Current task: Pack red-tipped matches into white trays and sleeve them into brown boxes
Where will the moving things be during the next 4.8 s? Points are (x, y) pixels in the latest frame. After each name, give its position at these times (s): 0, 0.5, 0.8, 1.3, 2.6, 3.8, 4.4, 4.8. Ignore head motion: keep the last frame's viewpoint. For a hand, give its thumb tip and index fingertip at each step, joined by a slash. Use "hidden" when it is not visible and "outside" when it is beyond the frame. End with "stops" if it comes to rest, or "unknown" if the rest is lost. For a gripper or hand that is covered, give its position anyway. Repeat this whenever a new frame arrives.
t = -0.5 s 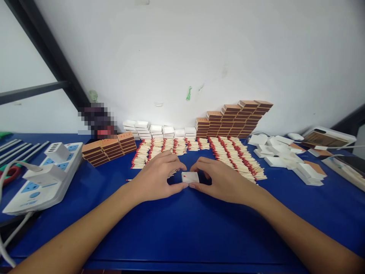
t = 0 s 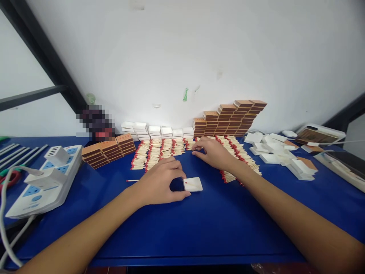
white matchbox tray: (193, 184) (164, 150) (164, 151) (171, 161) (182, 174) (173, 156) (170, 154) (169, 154)
small pinch of red-tipped matches: hidden (147, 193) (145, 194) (171, 186) (185, 178) hidden hidden hidden
left hand: (189, 191)/(186, 180) (160, 156)/(156, 152) (161, 156)/(157, 151) (168, 166)/(164, 160) (179, 181)/(176, 173) (170, 163)/(167, 155) (165, 161)/(163, 153) (166, 160)/(162, 153)
right hand: (194, 152)/(194, 153) (162, 194)/(163, 193) (149, 194)/(150, 194) (177, 181)/(180, 184) (191, 175)/(193, 177) (164, 187)/(164, 187) (150, 188)/(153, 190) (148, 188)/(149, 189)

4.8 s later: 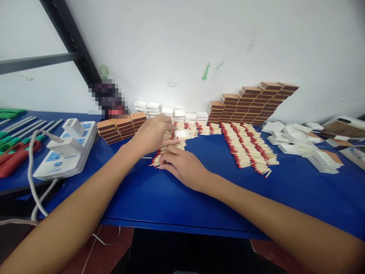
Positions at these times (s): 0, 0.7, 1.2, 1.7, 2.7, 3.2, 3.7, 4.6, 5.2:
small pinch of red-tipped matches: (160, 166) (182, 142) (184, 140) hidden hidden hidden hidden hidden hidden
red-tipped match: hidden hidden hidden hidden (161, 169) (161, 169) (184, 140) hidden hidden
right hand: (161, 164)/(161, 167) (182, 144)/(185, 145) (187, 139)/(188, 142) (163, 168)/(159, 166) (168, 168)/(171, 166) (163, 167)/(166, 168) (190, 136)/(191, 137) (178, 160)/(179, 162) (180, 159)/(181, 160)

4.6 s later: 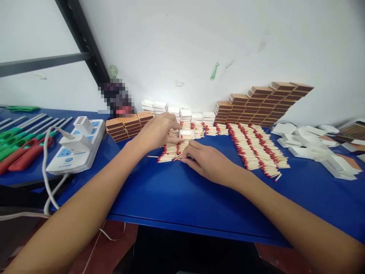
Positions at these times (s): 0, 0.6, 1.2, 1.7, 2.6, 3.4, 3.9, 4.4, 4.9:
white matchbox tray: (186, 135) (186, 134) (193, 141) (192, 139) (189, 135) (189, 135) (189, 135) (193, 141) (192, 139)
red-tipped match: hidden (181, 160) (192, 141) hidden hidden hidden hidden hidden hidden
small pinch of red-tipped matches: hidden hidden hidden hidden hidden (186, 160) (184, 160) (194, 141) hidden
left hand: (181, 139)/(179, 133) (181, 141)/(179, 133) (191, 149)/(189, 137) (190, 146)/(189, 137) (184, 139)/(182, 135) (186, 140)/(182, 134) (186, 140)/(182, 134) (190, 149)/(187, 138) (189, 146)/(187, 136)
right hand: (184, 159)/(185, 161) (186, 158)/(187, 160) (197, 140)/(198, 139) (195, 140)/(196, 141) (181, 156)/(181, 155) (192, 159)/(193, 161) (190, 158)/(190, 162) (201, 140)/(201, 142) (201, 140)/(201, 143)

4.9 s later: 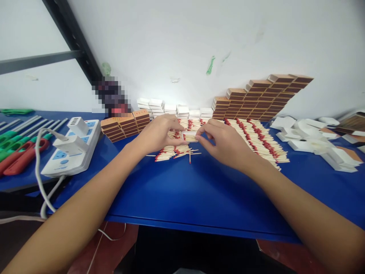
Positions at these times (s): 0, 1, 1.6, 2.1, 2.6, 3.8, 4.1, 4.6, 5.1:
red-tipped match: (190, 158) (192, 155) (194, 148) (193, 136) hidden hidden hidden hidden hidden
right hand: (198, 137)/(199, 140) (197, 152)/(198, 156) (200, 145)/(201, 149) (201, 136)/(200, 139) (198, 148)/(201, 153) (184, 157)/(183, 156) (184, 156)/(184, 158) (196, 137)/(196, 138) (192, 153)/(192, 155)

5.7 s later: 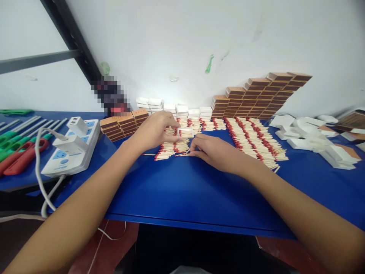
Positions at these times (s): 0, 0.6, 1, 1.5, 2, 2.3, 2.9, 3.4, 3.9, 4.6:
left hand: (184, 139)/(180, 132) (184, 138)/(180, 132) (184, 140)/(180, 132) (188, 146)/(184, 136) (187, 143)/(184, 133) (184, 139)/(180, 133) (183, 139)/(181, 133) (184, 138)/(180, 133) (187, 143)/(184, 134) (184, 138)/(180, 132)
right hand: (192, 151)/(195, 155) (189, 156)/(191, 157) (191, 153)/(193, 157) (197, 136)/(198, 138) (192, 141)/(194, 143) (183, 162)/(190, 162) (186, 152)/(184, 155) (184, 153)/(183, 155) (194, 136)/(193, 138) (192, 151)/(194, 154)

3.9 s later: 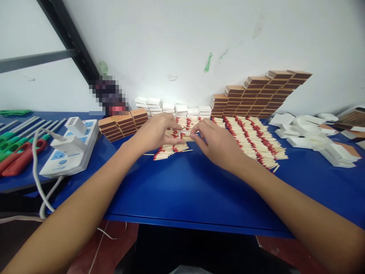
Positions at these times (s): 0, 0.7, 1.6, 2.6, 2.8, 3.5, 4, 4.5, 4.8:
right hand: (193, 136)/(192, 138) (192, 150)/(193, 154) (189, 151)/(189, 154) (189, 147)/(189, 150) (189, 150)/(186, 154) (187, 151)/(183, 154) (190, 145)/(191, 147) (189, 141)/(189, 143) (186, 150)/(183, 152)

